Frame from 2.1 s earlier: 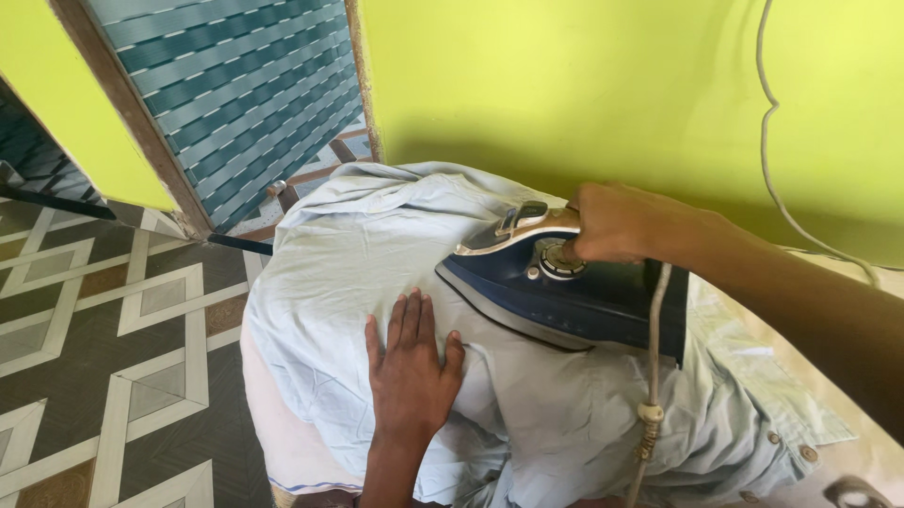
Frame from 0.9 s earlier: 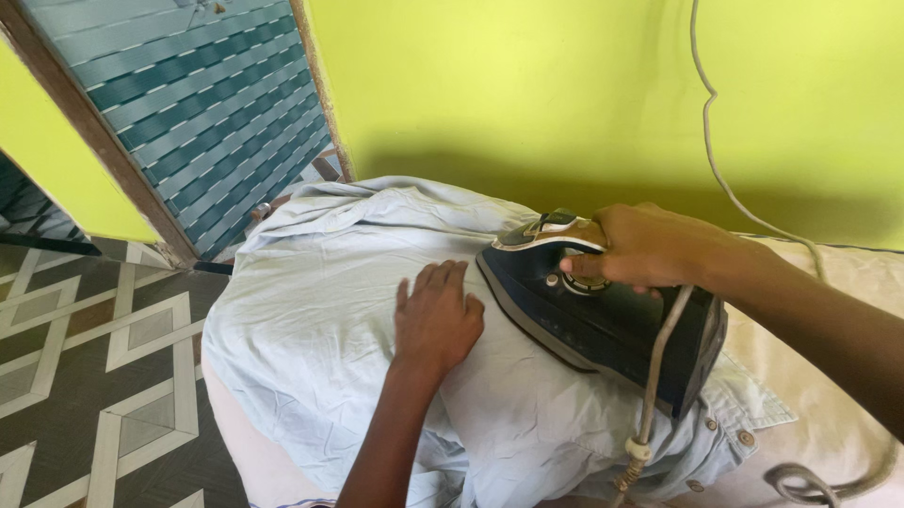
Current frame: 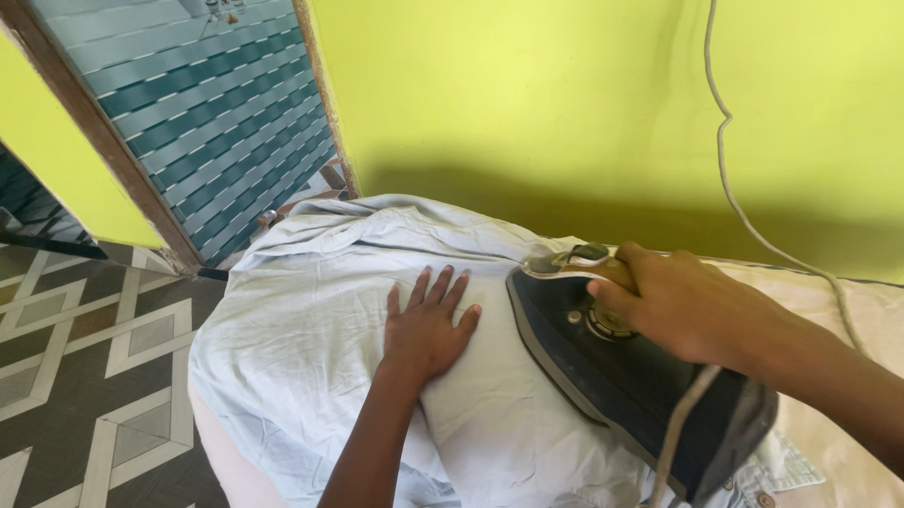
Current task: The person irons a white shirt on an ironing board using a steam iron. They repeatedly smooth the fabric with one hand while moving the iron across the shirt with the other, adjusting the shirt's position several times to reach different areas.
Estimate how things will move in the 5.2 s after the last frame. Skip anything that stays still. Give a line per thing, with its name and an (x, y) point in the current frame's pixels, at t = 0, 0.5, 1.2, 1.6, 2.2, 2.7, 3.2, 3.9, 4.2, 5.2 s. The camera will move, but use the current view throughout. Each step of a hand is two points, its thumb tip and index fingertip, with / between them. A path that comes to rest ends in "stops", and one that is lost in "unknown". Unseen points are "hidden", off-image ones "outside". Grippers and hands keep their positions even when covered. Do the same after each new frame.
dark blue steam iron: (633, 360) (628, 335) (624, 362) (576, 313) (623, 359) (501, 309) (505, 321) (484, 309) (427, 282) (460, 317)
left hand: (475, 309)/(463, 270) (473, 305)/(458, 268) (470, 304)/(456, 268) (467, 304)/(455, 269) (357, 312)/(353, 276) (329, 316)/(337, 279) (331, 317)/(333, 279) (329, 314)/(330, 275) (328, 312)/(329, 273) (324, 309)/(322, 271)
right hand: (591, 278)/(630, 285) (583, 258)/(623, 263) (579, 288)/(619, 299) (541, 254)/(574, 251) (604, 332)/(608, 307) (482, 277)/(487, 253) (505, 292)/(494, 265) (472, 285)/(472, 256) (417, 251)/(425, 242) (454, 292)/(452, 265)

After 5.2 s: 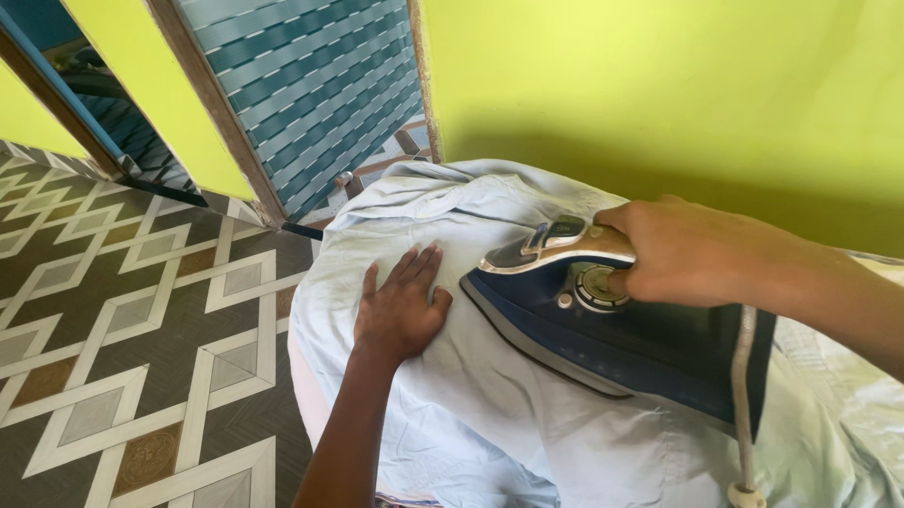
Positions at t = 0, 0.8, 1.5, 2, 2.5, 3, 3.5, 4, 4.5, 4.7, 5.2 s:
dark blue steam iron: (616, 319) (600, 317) (560, 283) (532, 255) (601, 314) (571, 275) (557, 251) (603, 308) (599, 304) (575, 269) (578, 267)
left hand: (439, 291)/(436, 249) (439, 291)/(419, 244) (429, 288)/(417, 243) (417, 290)/(408, 243) (412, 286)/(413, 246) (413, 283)/(408, 247) stops
right hand: (616, 289)/(606, 256) (593, 284)/(589, 257) (553, 247)/(566, 234) (552, 215)/(522, 190) (610, 287)/(583, 243) (589, 236)/(562, 203) (574, 210)/(545, 177) (626, 268)/(597, 243) (616, 269)/(591, 237) (592, 233)/(581, 206) (602, 230)/(580, 200)

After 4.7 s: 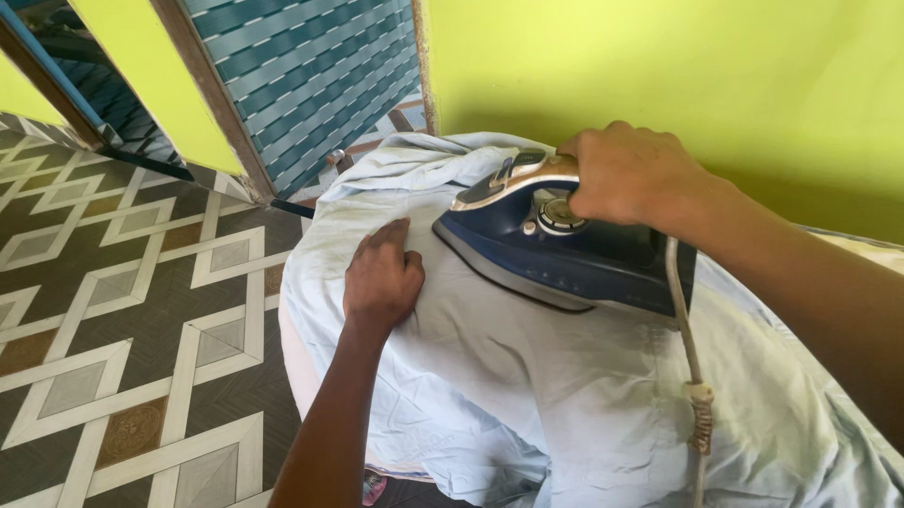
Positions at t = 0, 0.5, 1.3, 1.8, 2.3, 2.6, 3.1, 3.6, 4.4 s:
dark blue steam iron: (565, 240) (569, 239) (560, 250) (558, 247) (589, 271) (579, 240) (581, 249) (573, 284) (599, 258)
white button-up shirt: (548, 322) (548, 322) (548, 322) (548, 322) (548, 322) (548, 322) (548, 322) (548, 322) (548, 341)
left hand: (407, 253)/(403, 219) (403, 250)/(401, 219) (399, 249)/(400, 221) (395, 248)/(399, 223) (397, 249)/(401, 224) (399, 250)/(402, 225) (399, 248)/(401, 224) (397, 252)/(398, 226) (314, 288)/(287, 290)
right hand: (584, 202)/(574, 175) (595, 199)/(574, 170) (579, 213)/(556, 178) (578, 212)/(564, 184) (621, 232)/(592, 198) (594, 202)/(592, 169) (612, 212)/(603, 189) (591, 254)/(575, 217) (615, 226)/(596, 195)

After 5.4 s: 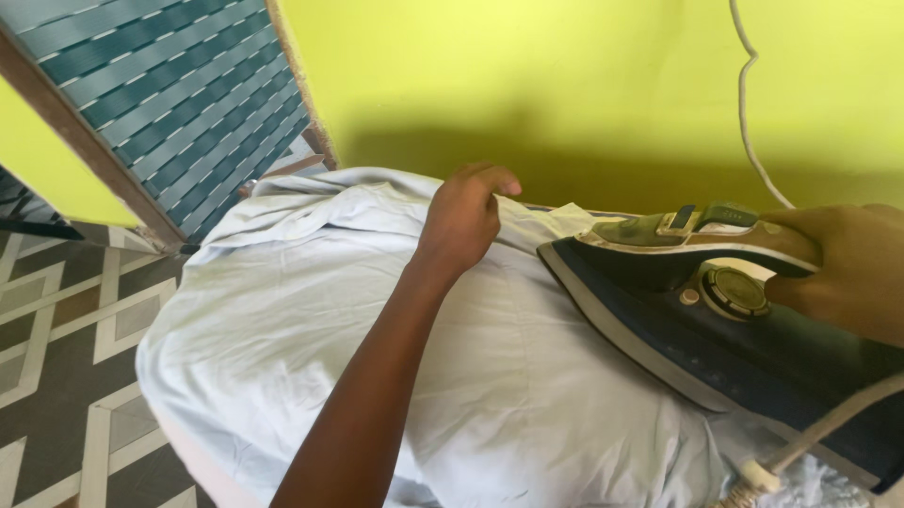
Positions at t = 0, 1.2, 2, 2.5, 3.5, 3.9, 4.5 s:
dark blue steam iron: (732, 332) (809, 344) (850, 395) (819, 366) (837, 391) (809, 375) (846, 415)
white button-up shirt: (431, 346) (457, 331) (455, 360) stops
left hand: (487, 194)/(511, 184) (611, 276)/(584, 218) (586, 311)/(576, 281) (592, 314)/(572, 280) (592, 312)/(572, 277) (591, 316)/(569, 279) (588, 316)/(567, 285)
right hand: (770, 288)/(754, 243) (791, 292)/(835, 240) (823, 314)/(864, 306) (788, 282)/(830, 268) (788, 295)/(828, 290) (765, 279)/(804, 262) (801, 311)/(853, 311)

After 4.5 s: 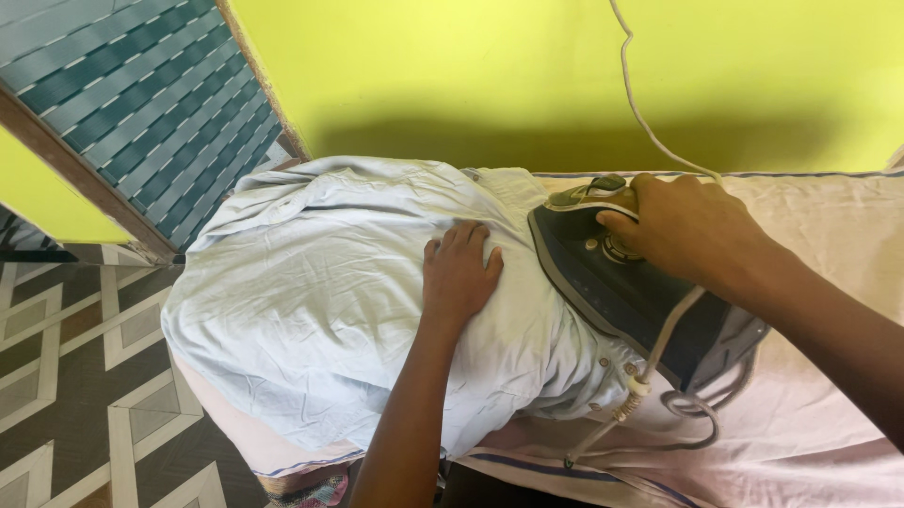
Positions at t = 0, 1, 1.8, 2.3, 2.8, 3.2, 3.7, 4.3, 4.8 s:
dark blue steam iron: (641, 279) (656, 289) (638, 272) (638, 274) (609, 247) (659, 296) (601, 235) (633, 265) (607, 244)
right hand: (602, 214)/(645, 213) (615, 222)/(660, 223) (598, 208)/(639, 208) (598, 209)/(641, 211) (568, 187)/(604, 183) (621, 227)/(662, 228) (565, 178)/(597, 166) (599, 209)/(636, 199) (573, 188)/(602, 175)

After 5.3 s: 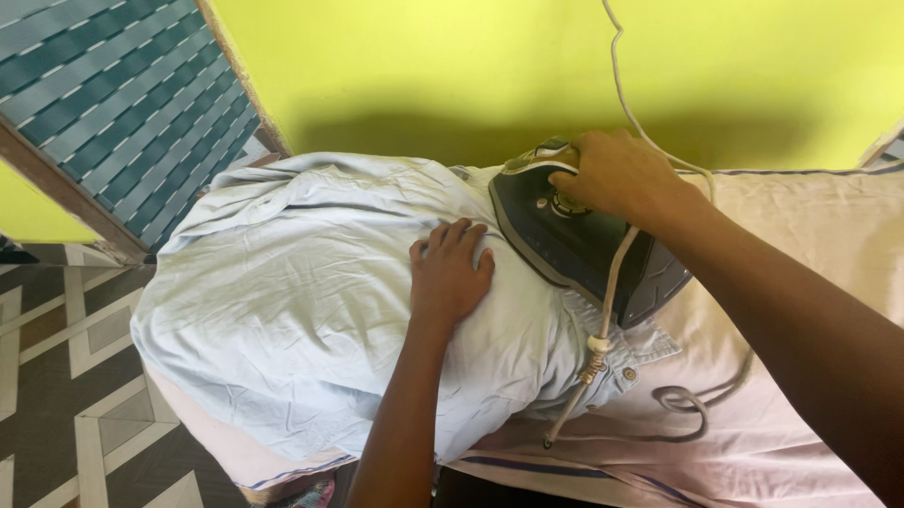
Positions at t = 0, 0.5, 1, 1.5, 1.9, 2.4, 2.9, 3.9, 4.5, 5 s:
dark blue steam iron: (586, 233) (598, 249) (575, 216) (599, 254) (565, 211) (579, 222) (589, 231) (608, 254) (567, 206) (575, 214)
right hand: (554, 181)/(574, 162) (563, 195)/(594, 178) (542, 170)/(565, 153) (563, 198)/(598, 181) (532, 165)/(563, 150) (544, 174)/(565, 160) (554, 181)/(587, 171) (577, 197)/(610, 188) (535, 159)/(566, 153) (545, 163)/(570, 156)

